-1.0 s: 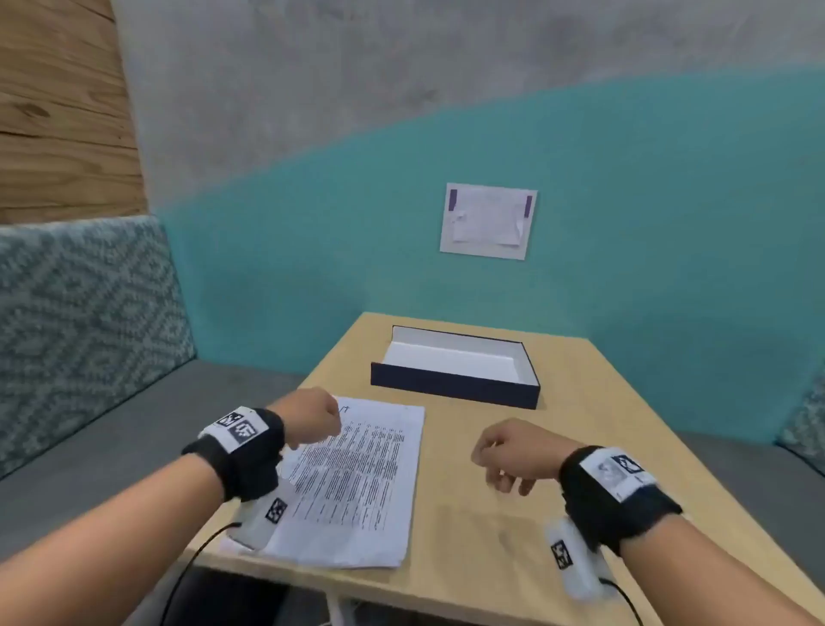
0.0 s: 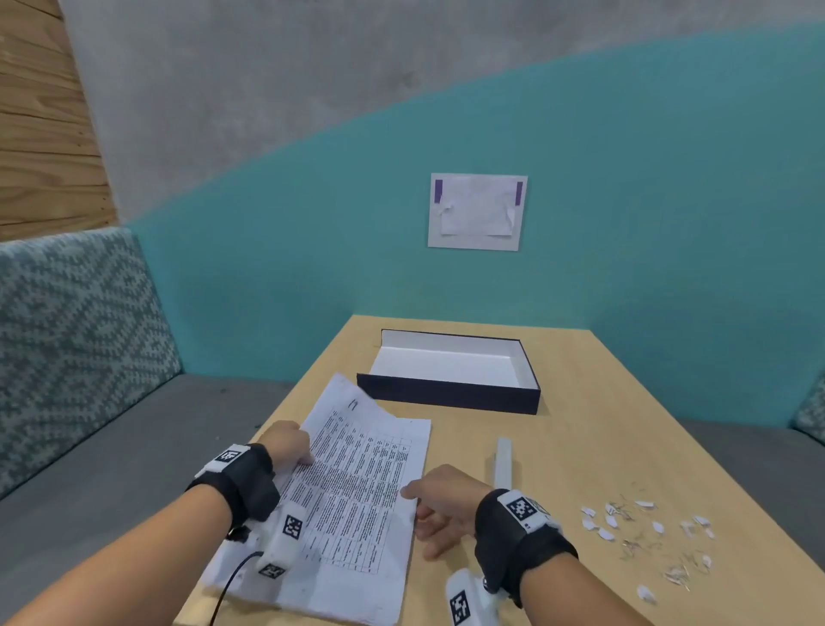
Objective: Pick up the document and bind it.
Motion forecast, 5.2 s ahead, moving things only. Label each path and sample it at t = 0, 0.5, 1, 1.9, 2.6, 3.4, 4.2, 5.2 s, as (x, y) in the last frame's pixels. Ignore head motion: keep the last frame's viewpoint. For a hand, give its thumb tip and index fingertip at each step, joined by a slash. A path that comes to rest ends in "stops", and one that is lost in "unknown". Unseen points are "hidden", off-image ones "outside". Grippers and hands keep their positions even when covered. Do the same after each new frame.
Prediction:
printed paper document: (338, 497) (391, 360) (386, 402) (389, 391) (375, 387) (385, 386) (408, 377) (431, 382)
light grey stapler: (503, 465) hidden hidden hidden (500, 487) (565, 301) (447, 217) (552, 240)
left hand: (315, 448)/(303, 445) (323, 273)/(337, 274) (316, 285)/(342, 300) (322, 289)/(343, 316) (312, 295)/(335, 311) (328, 291)/(352, 313) (374, 285)/(384, 322) (382, 277)/(408, 292)
right hand: (401, 492)/(417, 500) (444, 316)/(441, 312) (438, 368)/(432, 369) (434, 381)/(435, 370) (484, 444)/(512, 440) (573, 280)/(581, 279) (447, 175)/(450, 198) (560, 188)/(552, 224)

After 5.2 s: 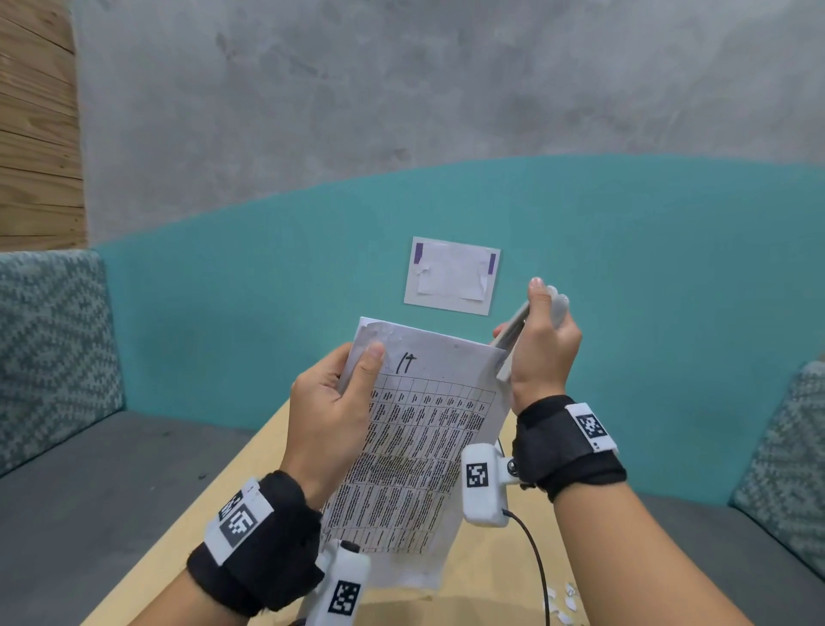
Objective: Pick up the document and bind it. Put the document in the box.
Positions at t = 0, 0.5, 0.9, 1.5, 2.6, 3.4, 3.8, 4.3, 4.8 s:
printed paper document: (410, 454) (409, 459) (399, 455) (338, 413) (389, 280) (433, 385) (423, 418) stops
light grey stapler: (528, 329) (540, 332) (553, 344) (430, 540) (398, 588) stops
left hand: (372, 346)/(393, 362) (374, 350)/(395, 363) (364, 344)/(382, 366) (290, 307)/(284, 361) (281, 179)/(294, 213) (357, 363)/(355, 363) (357, 407)/(353, 408) (351, 431)/(347, 430) (359, 414)/(349, 411)
right hand: (534, 281)/(526, 311) (549, 290)/(541, 316) (586, 306)/(568, 320) (439, 510)/(444, 518) (416, 435)/(397, 440) (502, 405)/(491, 406) (480, 423)/(473, 424) (488, 436)/(488, 436) (476, 434)/(479, 434)

